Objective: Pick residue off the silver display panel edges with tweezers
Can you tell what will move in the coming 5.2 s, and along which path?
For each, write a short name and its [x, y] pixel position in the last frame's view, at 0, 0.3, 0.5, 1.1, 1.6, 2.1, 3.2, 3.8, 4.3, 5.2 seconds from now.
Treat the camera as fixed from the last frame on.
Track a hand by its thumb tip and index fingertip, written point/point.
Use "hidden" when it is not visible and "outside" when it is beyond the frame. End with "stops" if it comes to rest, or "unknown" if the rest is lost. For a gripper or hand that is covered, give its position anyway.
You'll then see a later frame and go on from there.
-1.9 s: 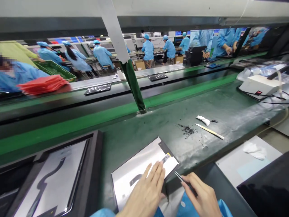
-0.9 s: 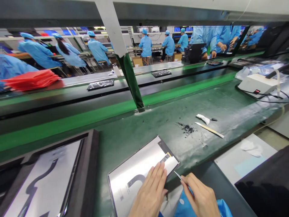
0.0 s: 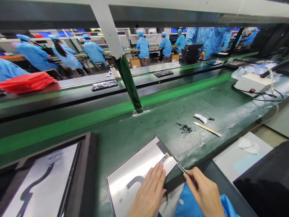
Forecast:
metal tweezers: [184, 171] [184, 171] [184, 170] [184, 171] [184, 171] [184, 170] [185, 170] [185, 171] [180, 175] [185, 171]
right hand: [187, 175]/[186, 180] [188, 174]/[188, 181] [188, 173]/[188, 181] [188, 173]/[189, 181] [188, 173]/[190, 183] [186, 169]/[191, 181] [187, 171]/[191, 182] [186, 171]/[192, 183] [181, 173]/[188, 182] [185, 171]/[189, 182]

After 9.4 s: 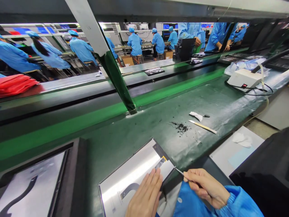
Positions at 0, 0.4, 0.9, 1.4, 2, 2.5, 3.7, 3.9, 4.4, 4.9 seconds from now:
metal tweezers: [182, 174] [182, 174] [181, 173] [181, 175] [181, 179] [186, 172] [201, 163] [203, 162] [208, 158] [212, 157]
left hand: [153, 191]/[163, 177] [154, 189]/[162, 177] [153, 190]/[162, 177] [153, 190]/[162, 177] [155, 190]/[162, 175] [157, 191]/[158, 170] [157, 191]/[157, 171] stops
right hand: [181, 172]/[186, 181] [182, 172]/[186, 181] [182, 172]/[186, 182] [181, 172]/[188, 184] [181, 176]/[188, 187] [189, 171]/[190, 182] [202, 161]/[206, 172] [204, 160]/[207, 171] [209, 157]/[215, 171] [214, 155]/[222, 172]

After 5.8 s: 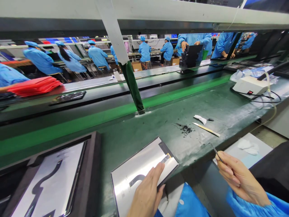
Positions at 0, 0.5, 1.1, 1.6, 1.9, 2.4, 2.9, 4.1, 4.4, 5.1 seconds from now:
metal tweezers: [217, 154] [191, 166] [178, 174] stops
left hand: [161, 184]/[161, 165] [163, 179]/[167, 168] [166, 166]/[169, 172] [163, 165]/[168, 170] [169, 170]/[171, 175] [169, 162]/[172, 166] [169, 162]/[172, 164] [146, 210]/[139, 182] [141, 201]/[139, 179] [145, 203]/[139, 180]
right hand: [218, 151]/[227, 170] [195, 165]/[197, 177] [179, 175]/[185, 187] [180, 174]/[182, 184] [179, 174]/[181, 186] [178, 177]/[181, 186] [179, 177]/[180, 185] [179, 177]/[176, 187] [178, 178]/[179, 187] [180, 175]/[179, 186]

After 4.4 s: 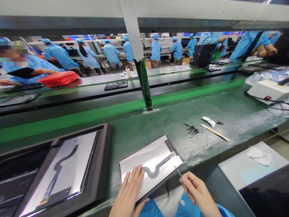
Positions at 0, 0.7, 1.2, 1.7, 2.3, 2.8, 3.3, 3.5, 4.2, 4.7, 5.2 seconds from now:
metal tweezers: [180, 174] [181, 174] [183, 172] [187, 169] [192, 165] [196, 162] [200, 160] [201, 159] [204, 155] [193, 164] [179, 173]
left hand: [145, 192]/[144, 172] [148, 195]/[144, 172] [146, 192]/[144, 171] [146, 192]/[144, 172] [147, 192]/[144, 171] [147, 192]/[145, 171] [147, 192]/[144, 171] [147, 192]/[144, 171] [146, 192]/[144, 171] [154, 184]/[153, 171] [163, 169]/[168, 175]
right hand: [183, 176]/[182, 185] [184, 173]/[182, 185] [187, 171]/[183, 182] [190, 168]/[187, 178] [195, 164]/[191, 173] [199, 160]/[195, 169] [202, 158]/[199, 166] [204, 157]/[201, 165] [207, 154]/[204, 162] [196, 164]/[192, 173] [180, 171]/[179, 178]

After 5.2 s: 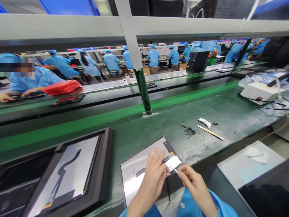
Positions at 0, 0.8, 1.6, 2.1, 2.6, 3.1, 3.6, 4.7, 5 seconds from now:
metal tweezers: [177, 172] [174, 178] [174, 179] [176, 178] [181, 173] [187, 167] [193, 161] [201, 149] [203, 148]
left hand: [162, 169]/[167, 175] [165, 165]/[168, 171] [154, 190]/[153, 170] [147, 193]/[148, 176] stops
right hand: [178, 170]/[178, 178] [176, 178]/[179, 189] [177, 179]/[173, 189] [178, 176]/[176, 187] [183, 171]/[181, 181] [188, 165]/[186, 174] [193, 159]/[193, 168] [202, 149]/[202, 156] [204, 148]/[204, 153]

